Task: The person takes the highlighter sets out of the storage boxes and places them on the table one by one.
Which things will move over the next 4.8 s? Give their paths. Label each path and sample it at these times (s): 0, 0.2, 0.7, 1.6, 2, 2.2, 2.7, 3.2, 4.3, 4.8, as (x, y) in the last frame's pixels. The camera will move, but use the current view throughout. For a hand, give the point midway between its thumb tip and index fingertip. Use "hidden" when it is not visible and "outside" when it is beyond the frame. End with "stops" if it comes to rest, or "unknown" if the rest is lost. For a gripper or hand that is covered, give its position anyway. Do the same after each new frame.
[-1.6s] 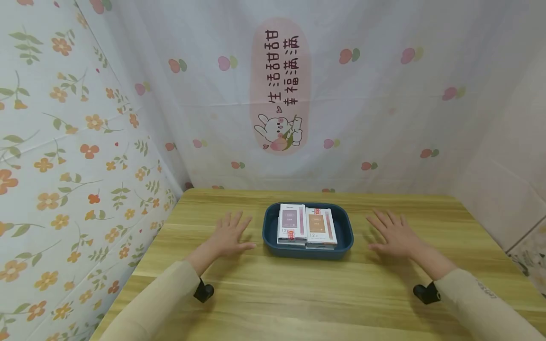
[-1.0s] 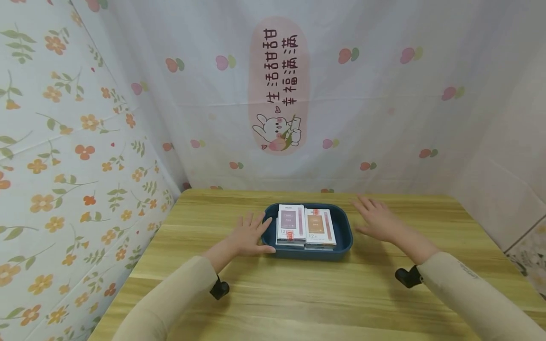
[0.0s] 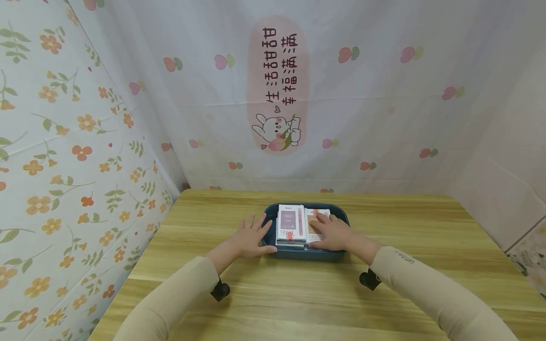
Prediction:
right hand: (312, 234) (313, 234) (318, 234) (314, 232) (315, 229) (317, 230) (313, 219) stops

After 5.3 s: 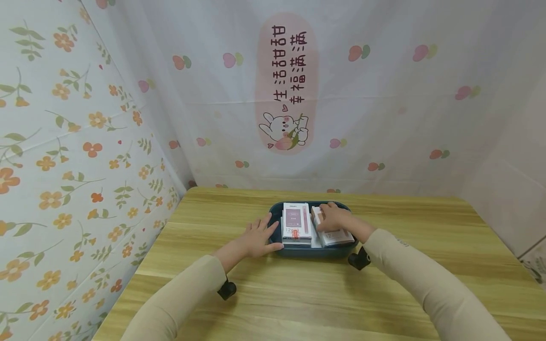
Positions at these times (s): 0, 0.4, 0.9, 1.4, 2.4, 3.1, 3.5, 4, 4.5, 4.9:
orange and white highlighter set: (333, 224) (338, 219) (359, 218) (386, 235) (385, 273) (383, 278) (379, 284) (371, 292) (364, 294) (359, 292)
right hand: (322, 217) (326, 210) (348, 209) (375, 226) (374, 263) (377, 278) (372, 285) (364, 295) (357, 297) (351, 295)

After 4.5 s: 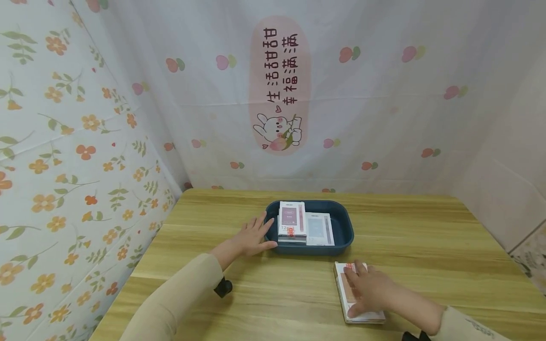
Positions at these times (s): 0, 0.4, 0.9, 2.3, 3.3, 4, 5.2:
orange and white highlighter set: (358, 292) (353, 289) (350, 284) stops
right hand: (351, 294) (345, 292) (342, 287) (315, 232) (314, 234) (313, 227) (315, 225)

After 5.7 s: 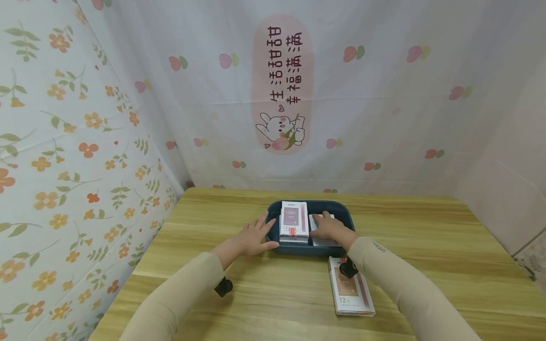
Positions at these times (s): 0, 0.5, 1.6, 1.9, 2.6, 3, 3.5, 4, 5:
light blue and white highlighter set: (324, 230) (326, 229) (330, 221) (331, 224) (326, 252) (320, 279) (315, 299) (312, 298) (310, 296)
right hand: (315, 225) (316, 222) (319, 212) (319, 215) (313, 245) (305, 275) (302, 296) (299, 296) (298, 313)

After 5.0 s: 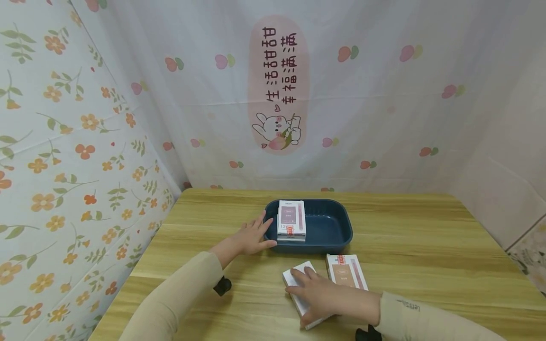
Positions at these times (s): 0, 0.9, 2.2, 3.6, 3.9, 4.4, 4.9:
light blue and white highlighter set: (308, 294) (321, 286) (334, 281) stops
right hand: (295, 311) (307, 299) (318, 292) (331, 298) (331, 298) (322, 283) (315, 244)

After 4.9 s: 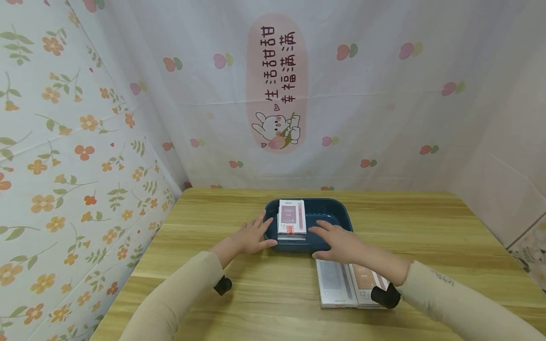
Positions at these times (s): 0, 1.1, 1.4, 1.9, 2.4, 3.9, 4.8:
right hand: (315, 243) (328, 221) stops

